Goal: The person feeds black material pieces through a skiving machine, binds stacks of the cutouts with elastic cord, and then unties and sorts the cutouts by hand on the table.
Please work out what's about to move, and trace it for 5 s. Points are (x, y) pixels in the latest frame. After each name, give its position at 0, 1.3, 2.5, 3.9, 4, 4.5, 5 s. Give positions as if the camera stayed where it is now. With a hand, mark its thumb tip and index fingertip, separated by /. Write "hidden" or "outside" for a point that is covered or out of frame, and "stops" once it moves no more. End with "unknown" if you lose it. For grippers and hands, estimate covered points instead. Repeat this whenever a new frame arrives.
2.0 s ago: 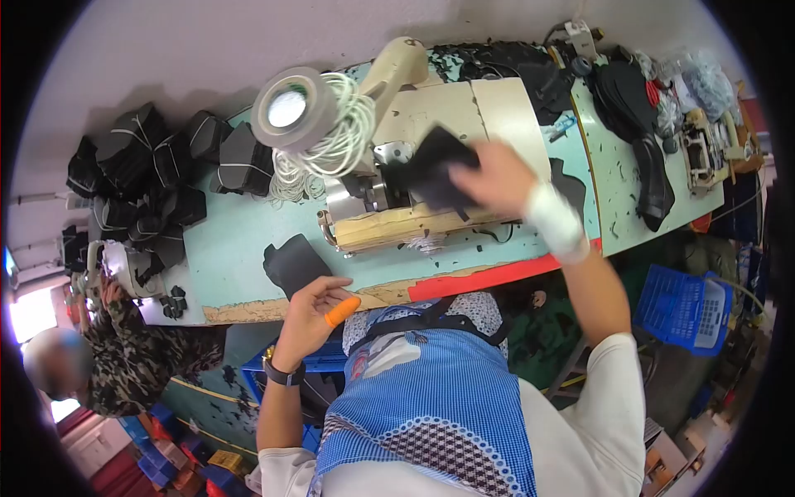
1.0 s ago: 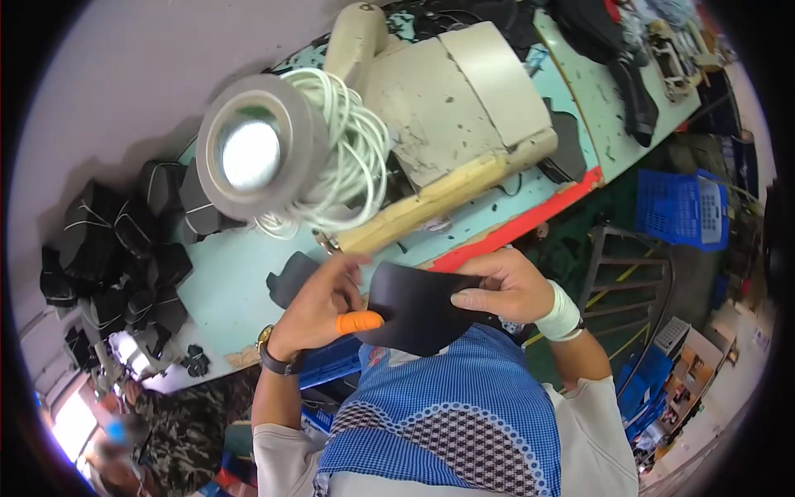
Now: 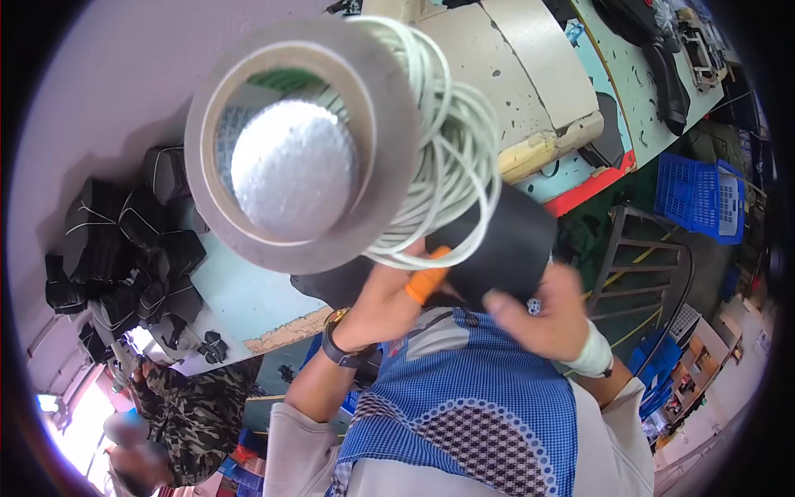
black material cutout: (499, 246) (544, 93) (544, 93) hidden hidden hidden hidden
black material cutout: (333, 283) (356, 284) (404, 294) (557, 94) stops
black material cutout: hidden hidden hidden (430, 308) (424, 274) (467, 226) (411, 301)
left hand: (445, 255)/(450, 256) (340, 308)/(324, 294) (347, 273)/(356, 281) (374, 279)/(369, 232) (358, 266)/(360, 245) (375, 203)/(373, 228) (383, 274)/(385, 274)
right hand: (505, 280)/(507, 246) (449, 292)/(445, 260) (445, 262)/(439, 262) (458, 299)/(451, 287) (456, 267)/(454, 263) (492, 228)/(489, 203) (456, 268)/(449, 239)

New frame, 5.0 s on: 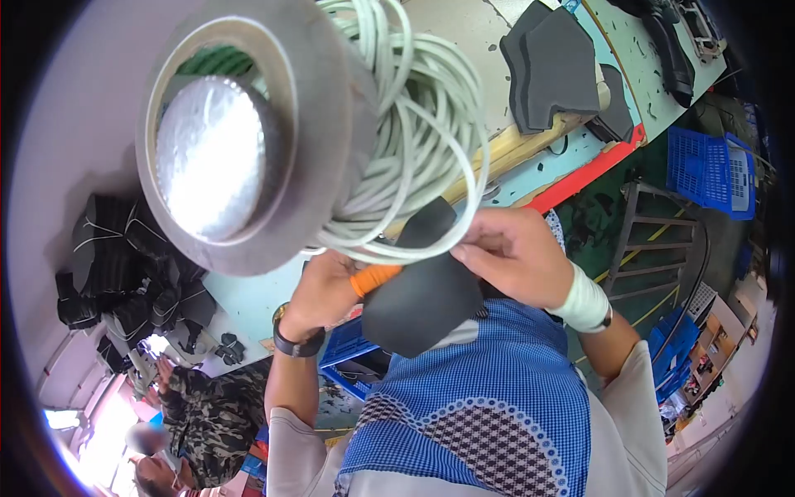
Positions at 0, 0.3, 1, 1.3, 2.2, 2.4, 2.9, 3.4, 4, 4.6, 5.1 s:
black material cutout: (420, 292) (397, 289) (558, 70) (558, 70) (558, 70) (558, 70) (558, 70) hidden hidden hidden hidden
black material cutout: hidden hidden (355, 272) (346, 271) (467, 191) (462, 258) (399, 282) (560, 68) stops
black material cutout: hidden hidden hidden hidden hidden hidden hidden (359, 269) (406, 326) (473, 201) (417, 268)
left hand: (389, 265)/(392, 265) (334, 249)/(333, 256) (313, 237)/(293, 228) (315, 296)/(304, 282) (427, 219)/(413, 227) (442, 256)/(440, 248) (331, 247)/(341, 251) (341, 254)/(315, 233) (390, 325)/(394, 313) (345, 193)/(362, 217) (385, 262)/(398, 258)
right hand: (464, 255)/(455, 224) (428, 227)/(421, 217) (586, 158)/(582, 120) (437, 313)/(428, 280) (529, 222)/(527, 204) (491, 299)/(521, 225) (415, 213)/(411, 220) (600, 138)/(591, 99) (446, 329)/(437, 297) (497, 198)/(497, 178) (459, 253)/(450, 242)

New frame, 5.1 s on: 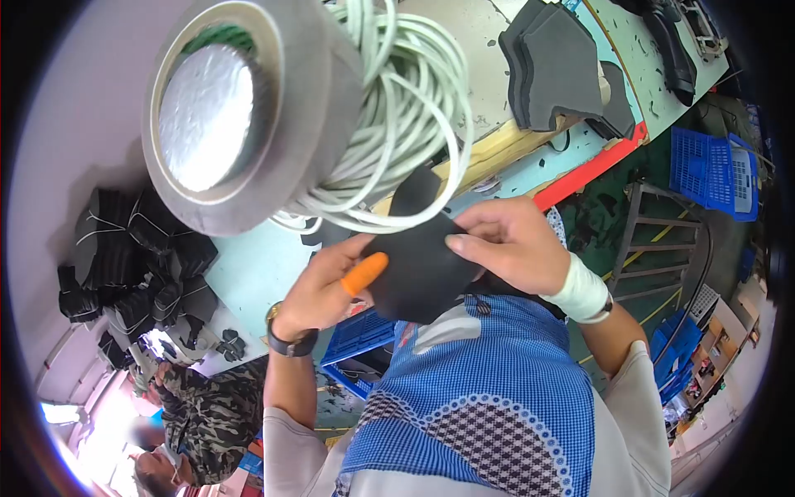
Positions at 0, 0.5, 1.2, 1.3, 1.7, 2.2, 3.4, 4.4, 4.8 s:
black material cutout: (416, 261) (456, 175) (567, 61) (567, 61) (567, 61) (567, 61) hidden hidden hidden
black material cutout: hidden hidden (448, 246) (434, 241) (472, 192) (464, 255) (573, 66) stops
black material cutout: hidden hidden hidden hidden hidden hidden (335, 259) (498, 197) (400, 270)
left hand: (384, 254)/(398, 251) (384, 189)/(373, 232) (391, 280)/(396, 274) (372, 262)/(376, 266) (362, 188)/(360, 215) (419, 260)/(419, 256) (301, 274)/(297, 262) (456, 242)/(463, 248) (360, 257)/(373, 260)
right hand: (458, 245)/(449, 235) (473, 190)/(486, 200) (486, 244)/(482, 234) (472, 233)/(458, 229) (486, 224)/(478, 217) (495, 255)/(493, 238) (461, 279)/(451, 251) (549, 248)/(557, 222) (437, 250)/(431, 250)

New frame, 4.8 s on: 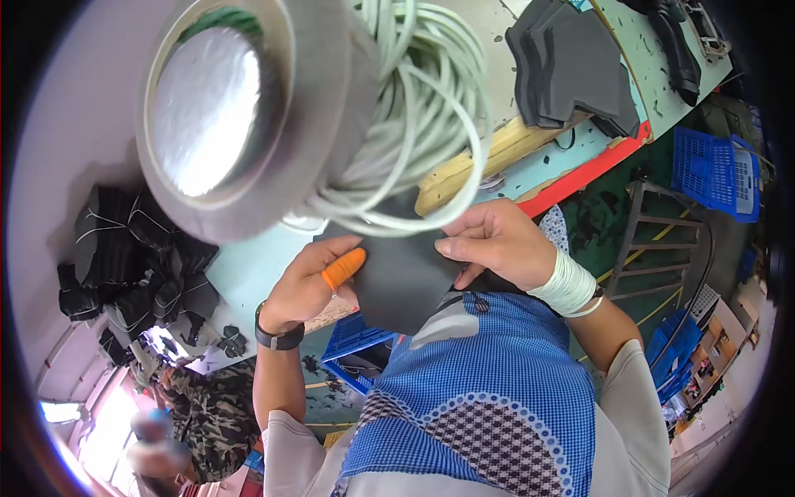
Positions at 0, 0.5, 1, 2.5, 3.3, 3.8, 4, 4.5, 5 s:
black material cutout: (404, 267) (522, 169) (580, 64) (580, 64) hidden hidden hidden hidden hidden
black material cutout: (355, 257) (355, 257) (379, 287) (407, 260) (570, 56) stops
black material cutout: hidden hidden hidden hidden (323, 235) (426, 250) (421, 243) (483, 233) (406, 242)
left hand: (365, 254)/(377, 257) (337, 207)/(342, 219) (353, 331)/(356, 315) (337, 241)/(346, 251) (304, 257)/(296, 250) (354, 244)/(363, 252) (328, 196)/(327, 207) (444, 244)/(446, 233) (343, 175)/(338, 193)
right hand: (443, 248)/(436, 248) (570, 197)/(572, 194) (433, 291)/(419, 246) (439, 241)/(437, 255) (421, 104)/(400, 79) (471, 239)/(460, 245) (457, 235)/(444, 251) (496, 294)/(495, 270) (436, 239)/(434, 252)

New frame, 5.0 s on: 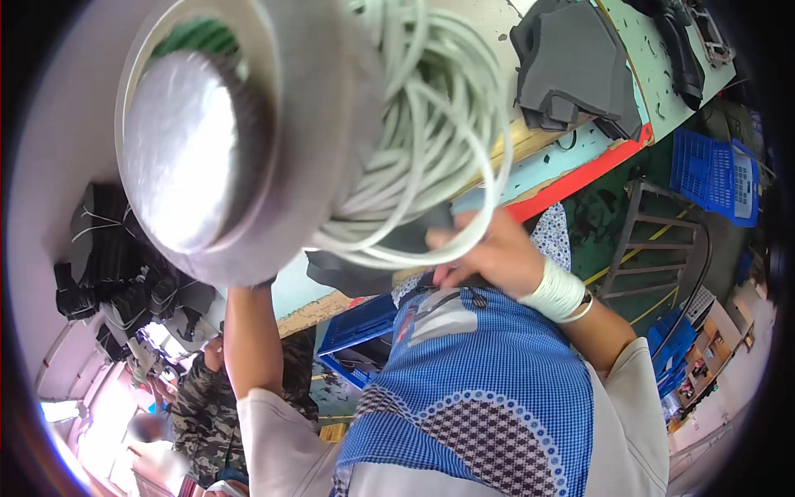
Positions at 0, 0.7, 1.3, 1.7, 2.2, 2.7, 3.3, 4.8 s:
black material cutout: (404, 242) (580, 62) (580, 62) (580, 62) (580, 62) hidden hidden hidden
black material cutout: (371, 276) (394, 299) (461, 176) (453, 242) (411, 223) (571, 66) stops
black material cutout: hidden (362, 243) (362, 243) (362, 243) (337, 241) (320, 239) (437, 214) (393, 255)
left hand: (341, 173)/(335, 192) (374, 319)/(368, 308) (385, 184)/(380, 200) (417, 242)/(425, 240) (351, 188)/(347, 203) (312, 251)/(301, 241) (333, 238)/(328, 247) (350, 243)/(347, 251)
right hand: (435, 242)/(433, 253) (447, 298)/(437, 260) (515, 206)/(516, 196) (493, 284)/(491, 263) (455, 222)/(451, 234) (582, 187)/(580, 152) (471, 233)/(456, 242) (431, 252)/(429, 266)

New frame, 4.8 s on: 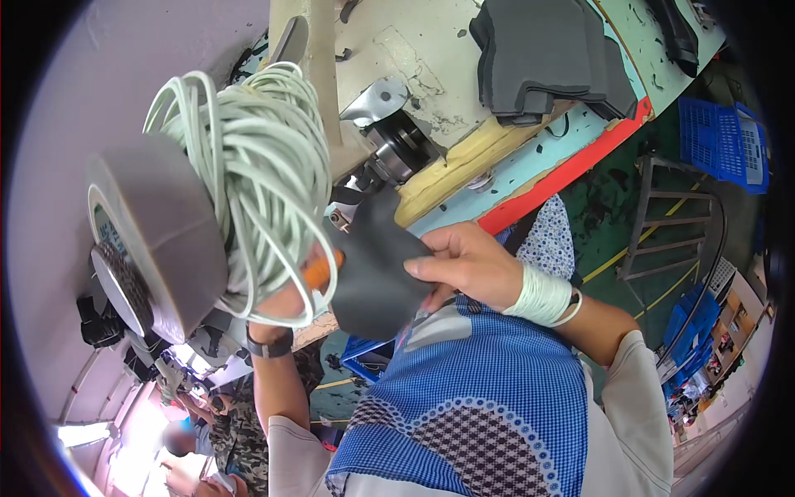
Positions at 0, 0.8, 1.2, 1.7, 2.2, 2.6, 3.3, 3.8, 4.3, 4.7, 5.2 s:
black material cutout: (376, 271) (557, 41) (557, 41) (557, 41) (557, 41) (557, 41) hidden hidden hidden hidden hidden
black material cutout: hidden (346, 298) (407, 265) (410, 226) (484, 223) (386, 270) (555, 34) hidden hidden hidden hidden
stack of black cutouts: hidden hidden hidden hidden hidden hidden (549, 43) (515, 13) (513, 36) stops
blue-handled snips: hidden hidden hidden hidden hidden hidden outside outside outside (666, 55) (435, 191)
left hand: (337, 262)/(337, 268) (335, 317)/(326, 308) (325, 262)/(325, 272) (308, 210)/(328, 226) (426, 246)/(439, 240) (341, 269)/(346, 279) (474, 329)/(463, 290) (557, 88)/(473, 5) (479, 266)/(456, 259) (349, 274)/(313, 276) (361, 239)/(317, 240)
right hand: (411, 266)/(413, 279) (453, 286)/(447, 255) (423, 228)/(426, 229) (467, 218)/(453, 237) (494, 302)/(493, 279) (416, 249)/(417, 254) (633, 145)/(651, 111) (546, 23)/outside outside (672, 38)/(648, 29) (428, 194)/(436, 192)

